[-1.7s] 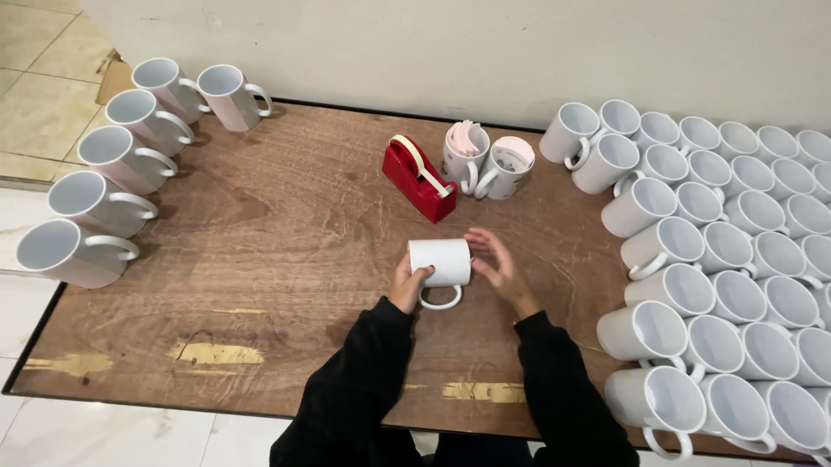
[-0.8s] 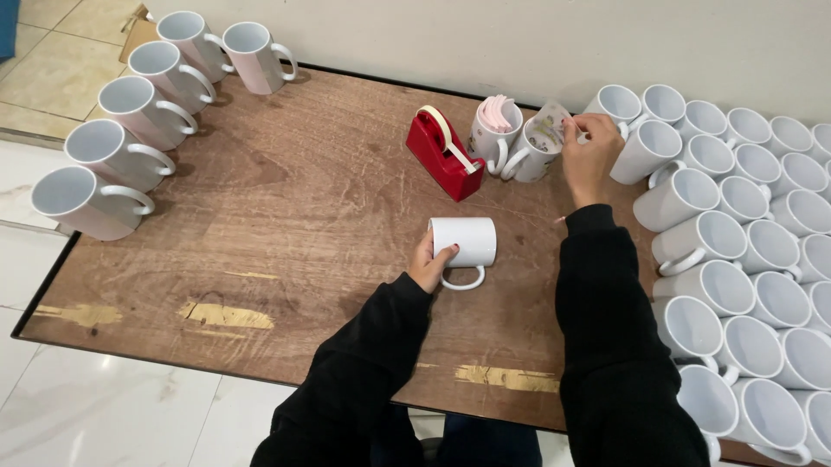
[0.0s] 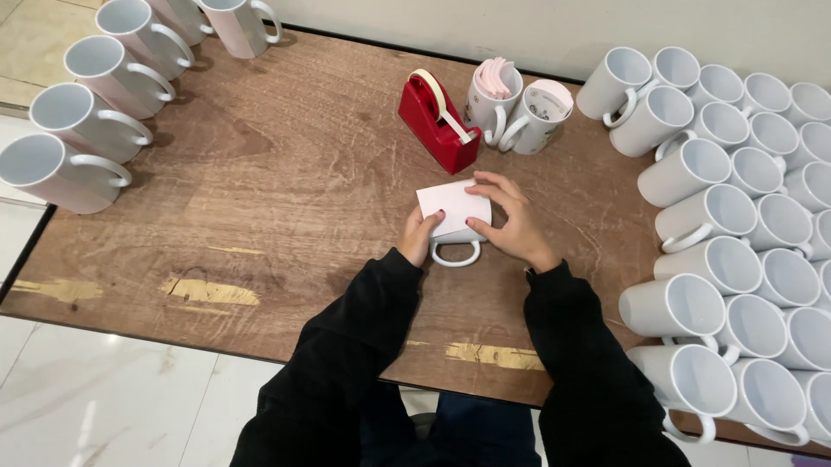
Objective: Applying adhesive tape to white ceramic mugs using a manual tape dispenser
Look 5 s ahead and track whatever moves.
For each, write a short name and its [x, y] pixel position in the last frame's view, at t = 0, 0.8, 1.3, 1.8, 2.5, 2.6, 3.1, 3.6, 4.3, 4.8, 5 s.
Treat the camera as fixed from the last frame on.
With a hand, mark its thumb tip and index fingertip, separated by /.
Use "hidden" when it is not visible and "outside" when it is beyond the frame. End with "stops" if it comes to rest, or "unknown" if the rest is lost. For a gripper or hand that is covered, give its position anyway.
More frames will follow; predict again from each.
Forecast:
piece of adhesive tape: hidden hidden hidden hidden hidden hidden hidden [469, 141] [480, 148] [458, 192] [459, 191]
left hand: [442, 210]/[442, 201] [462, 224]/[447, 192] [462, 223]/[447, 190] [462, 223]/[447, 190] [460, 223]/[447, 189] [461, 223]/[447, 189] [461, 223]/[446, 189] [461, 222]/[446, 190] [461, 228]/[448, 195] stops
right hand: [467, 219]/[467, 190] [471, 248]/[479, 187] [470, 247]/[476, 181] [468, 245]/[477, 183] [506, 184]/[502, 141] [487, 147]/[489, 134] [462, 133]/[464, 128] [469, 148]/[470, 146] [485, 147]/[487, 150] [462, 193]/[460, 190] [461, 193]/[460, 189]

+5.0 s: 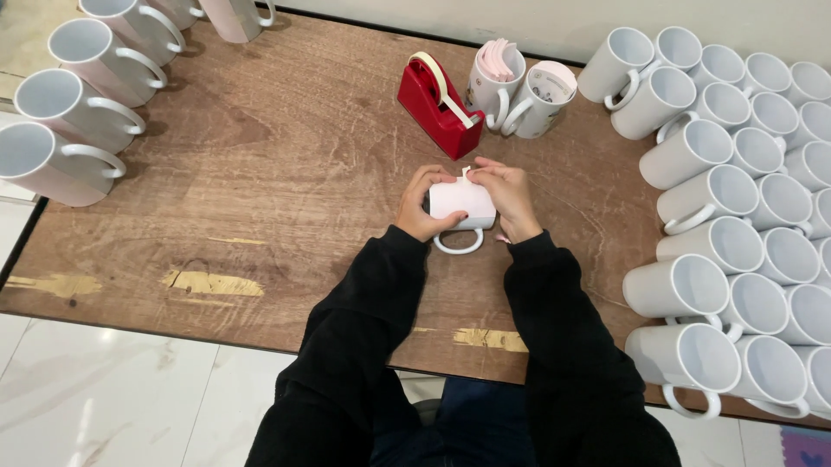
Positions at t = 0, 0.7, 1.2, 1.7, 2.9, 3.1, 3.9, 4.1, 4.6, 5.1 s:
white ceramic mug: [462, 208] [458, 206] [455, 204] [460, 202] [461, 199] [462, 198] [461, 197] [461, 197] [430, 181] [431, 182]
pale pink transfer paper: [462, 198] [455, 197] [451, 195] [460, 193] [461, 190] [462, 189] [461, 188] [461, 188] [428, 172] [430, 172]
piece of adhesive tape: hidden hidden hidden hidden hidden [466, 116] [486, 127] [497, 128] [444, 185] [441, 184]
left hand: [466, 214]/[453, 180] [466, 213]/[452, 179] [466, 212]/[452, 179] [462, 206]/[426, 172] [466, 205]/[459, 204] [467, 204]/[459, 204] [465, 204]/[459, 202] [463, 203]/[458, 201] [438, 186]/[432, 188] [439, 189]/[433, 190]
right hand: [468, 177]/[467, 173] [477, 166]/[465, 179] [459, 191]/[460, 183] [469, 221]/[470, 179] [461, 116]/[463, 114] [467, 113]/[467, 113] [484, 129]/[488, 133] [496, 131]/[497, 129] [445, 183]/[451, 170] [443, 181]/[453, 183]

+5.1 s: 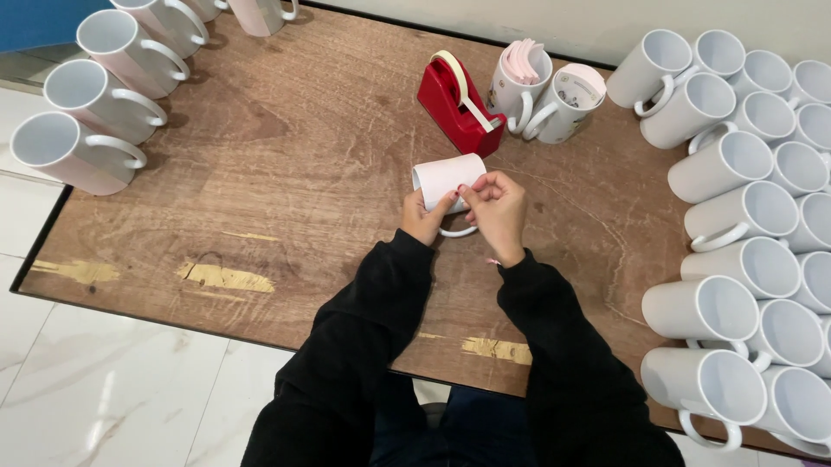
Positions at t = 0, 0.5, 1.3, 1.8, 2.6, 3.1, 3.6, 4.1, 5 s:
white ceramic mug: [449, 187] [453, 187] [457, 193] [456, 193] [467, 202] [467, 200] [466, 199] [458, 205] [469, 200]
pale pink transfer paper: hidden hidden hidden hidden hidden [528, 58] [543, 64] [455, 197] [469, 206]
left hand: [457, 194]/[451, 195] [461, 192]/[454, 192] [457, 193]/[454, 193] [434, 177]/[443, 186] [466, 211]/[456, 192] [466, 207]/[459, 189] [451, 194]/[455, 189] [444, 194]/[449, 191] [472, 227]/[465, 183]
right hand: [461, 187]/[473, 189] [458, 179]/[478, 145] [455, 214]/[463, 155] [475, 240]/[484, 151] [518, 150]/[523, 152] [534, 77]/[530, 79] [554, 72]/[574, 76] [453, 202]/[440, 177] [474, 227]/[479, 183]

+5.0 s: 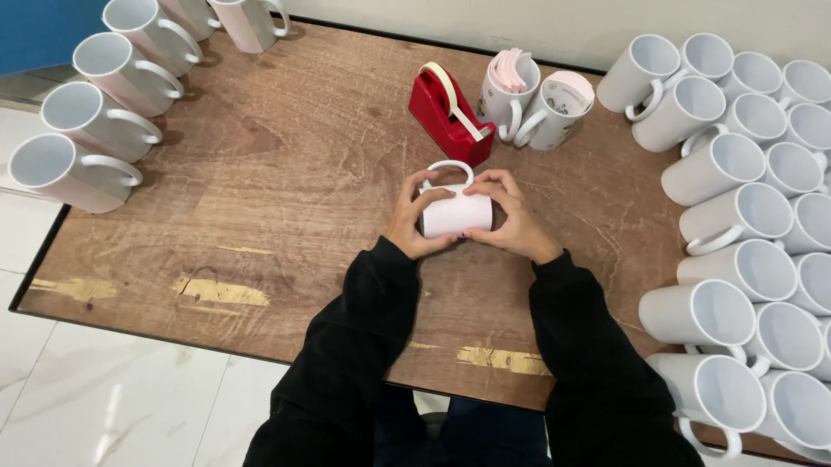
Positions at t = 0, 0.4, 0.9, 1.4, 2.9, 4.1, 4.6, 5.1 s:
piece of adhesive tape: hidden hidden hidden hidden hidden [482, 150] [489, 162] [458, 198]
right hand: [463, 236]/[466, 193] [462, 238]/[465, 194] [463, 238]/[466, 194] [490, 209]/[482, 182] [488, 230]/[481, 189] [481, 147]/[479, 148] [489, 160]/[486, 157] [459, 196]/[459, 189]

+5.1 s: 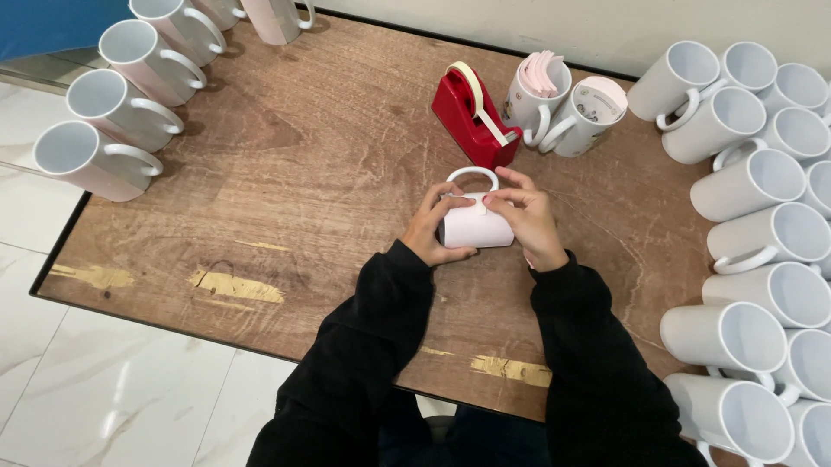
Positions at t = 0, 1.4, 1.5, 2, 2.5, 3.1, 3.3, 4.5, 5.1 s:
piece of adhesive tape: hidden hidden hidden [496, 127] [508, 144] [527, 164] [508, 233] [476, 248] hidden
right hand: [484, 203]/[483, 195] [486, 236]/[488, 226] [505, 196]/[502, 178] [499, 134]/[497, 132] [510, 151]/[511, 148] [529, 168]/[527, 163] [508, 226]/[511, 200] [473, 241]/[491, 194] [473, 265]/[509, 189]

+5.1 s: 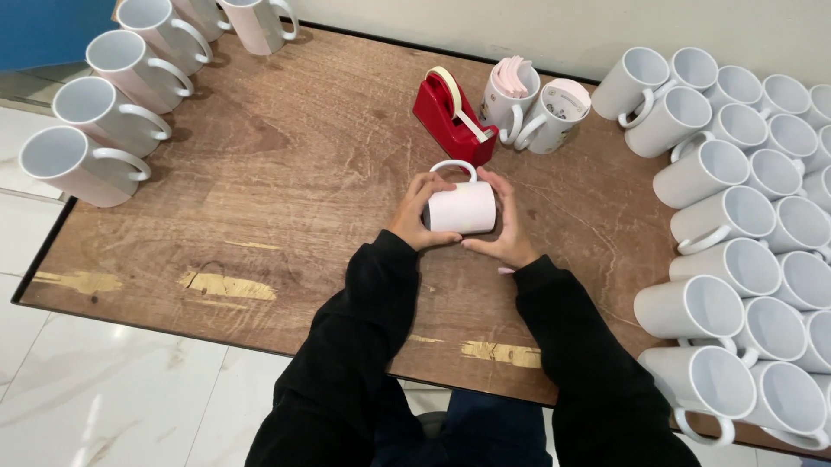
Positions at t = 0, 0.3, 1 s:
white ceramic mug: [461, 208] [462, 213] [324, 122]
pale pink transfer paper: [461, 211] [462, 217] [328, 138]
left hand: [460, 240]/[453, 187] [458, 246]/[453, 187] [296, 155]/[275, 128]
right hand: [459, 247]/[489, 174] [460, 188]/[459, 154] [366, 118]/[368, 118]

